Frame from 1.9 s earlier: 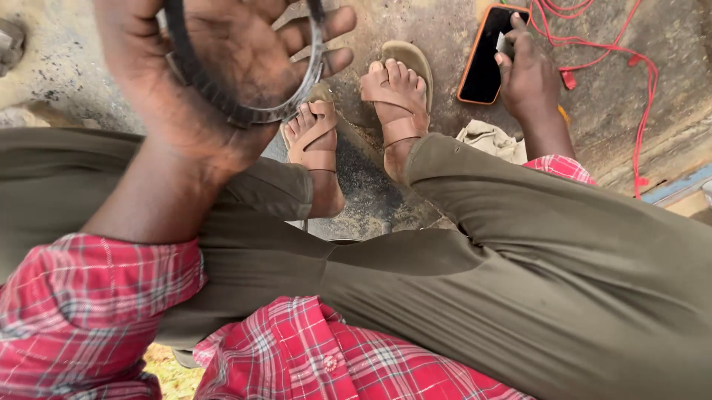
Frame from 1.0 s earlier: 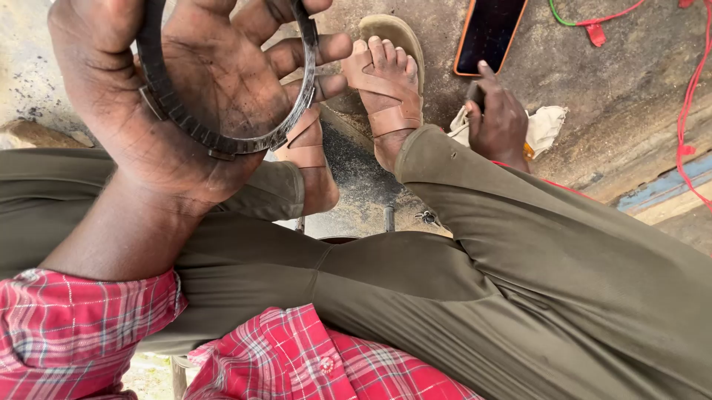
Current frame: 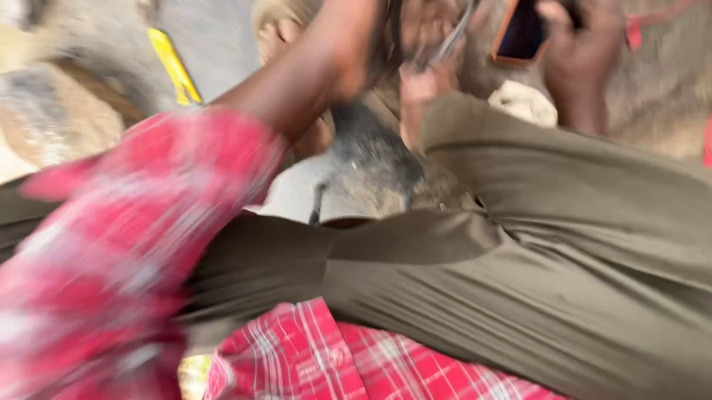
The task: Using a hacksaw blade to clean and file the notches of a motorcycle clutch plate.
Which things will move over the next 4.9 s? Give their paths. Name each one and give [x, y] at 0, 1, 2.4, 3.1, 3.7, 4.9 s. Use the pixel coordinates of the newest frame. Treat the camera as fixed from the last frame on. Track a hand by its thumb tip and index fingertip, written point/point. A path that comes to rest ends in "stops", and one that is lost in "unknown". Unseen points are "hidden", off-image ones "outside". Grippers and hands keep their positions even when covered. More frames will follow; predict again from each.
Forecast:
orange hacksaw blade: [573, 17] [515, 75] [511, 76] [511, 78] [519, 69] [529, 114]
left hand: outside/[446, 2] outside/[431, 24] unknown
right hand: [551, 20]/outside [450, 55]/[453, 36] [448, 51]/[451, 33] [449, 53]/[450, 39] [445, 50]/[447, 36] [497, 91]/[511, 49]

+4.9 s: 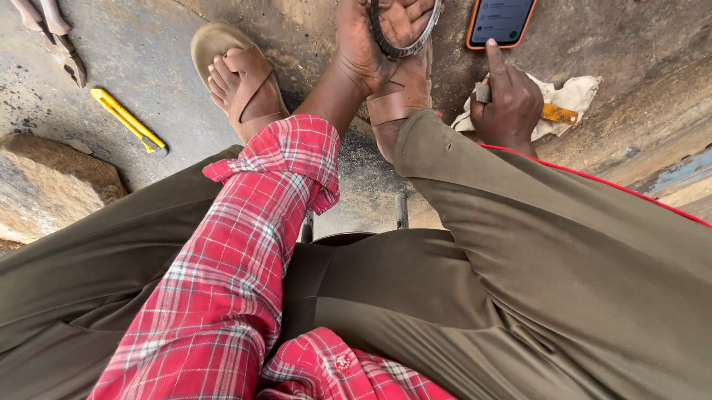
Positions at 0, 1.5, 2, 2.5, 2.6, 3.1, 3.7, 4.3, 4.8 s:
orange hacksaw blade: [526, 106] [554, 59] [562, 74] [534, 101] stops
right hand: [488, 83]/[496, 37] [523, 43]/[520, 19] [535, 52]/[552, 2] [508, 69]/[522, 36] [505, 71]/[516, 40] [504, 72]/[514, 43] [519, 74]/[517, 35] [513, 74]/[520, 36] [510, 79]/[524, 32]

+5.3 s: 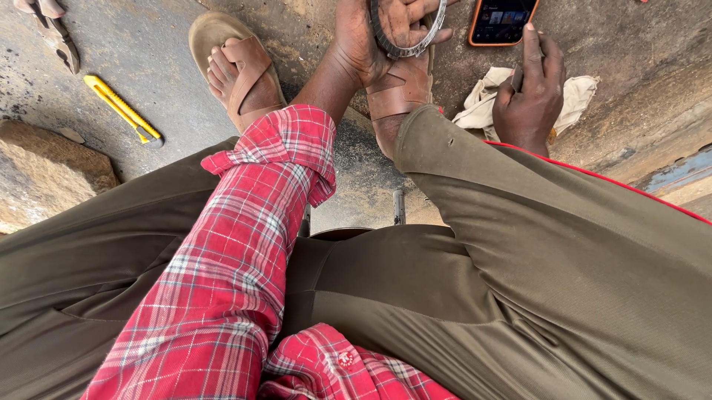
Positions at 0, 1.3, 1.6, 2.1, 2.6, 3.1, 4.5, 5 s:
black ring-shaped clutch plate: [407, 17] [404, 18] [404, 18] [408, 19] [401, 21] [401, 18] [405, 42] [405, 55]
orange hacksaw blade: [534, 107] [539, 90] [527, 104] [527, 100] [542, 90] [542, 60] hidden [542, 54]
left hand: outside [381, 3]/[412, 8] [396, 3]/[424, 2] outside outside outside [376, 7]/outside [381, 24]/[420, 3]
right hand: [514, 78]/[531, 30] [526, 75]/[556, 23] [516, 76]/[537, 29] [494, 82]/[505, 30] [528, 66]/[554, 20] [519, 54]/outside unknown

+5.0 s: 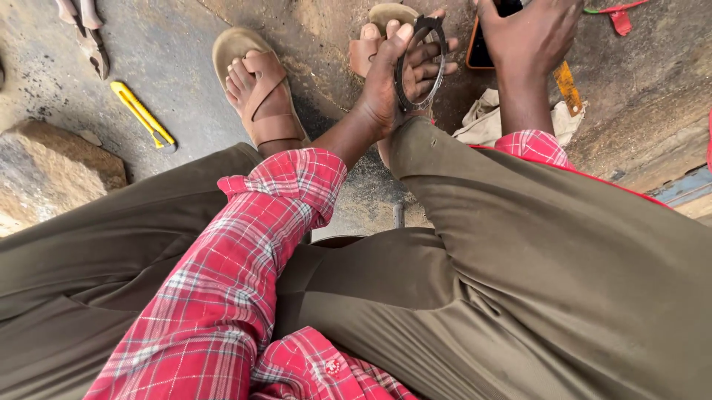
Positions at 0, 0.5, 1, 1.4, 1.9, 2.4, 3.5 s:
black ring-shaped clutch plate: [421, 63] [421, 64] [422, 60] [426, 54] [432, 47] [435, 25] [449, 17]
orange hacksaw blade: [560, 64] [566, 68] [573, 71] [634, 61] [530, 106] [514, 100] [553, 87]
left hand: [398, 33]/[437, 13] [398, 31]/[439, 20] [399, 29]/[436, 18] [397, 19]/[443, 10] [396, 9]/[454, 1] outside outside

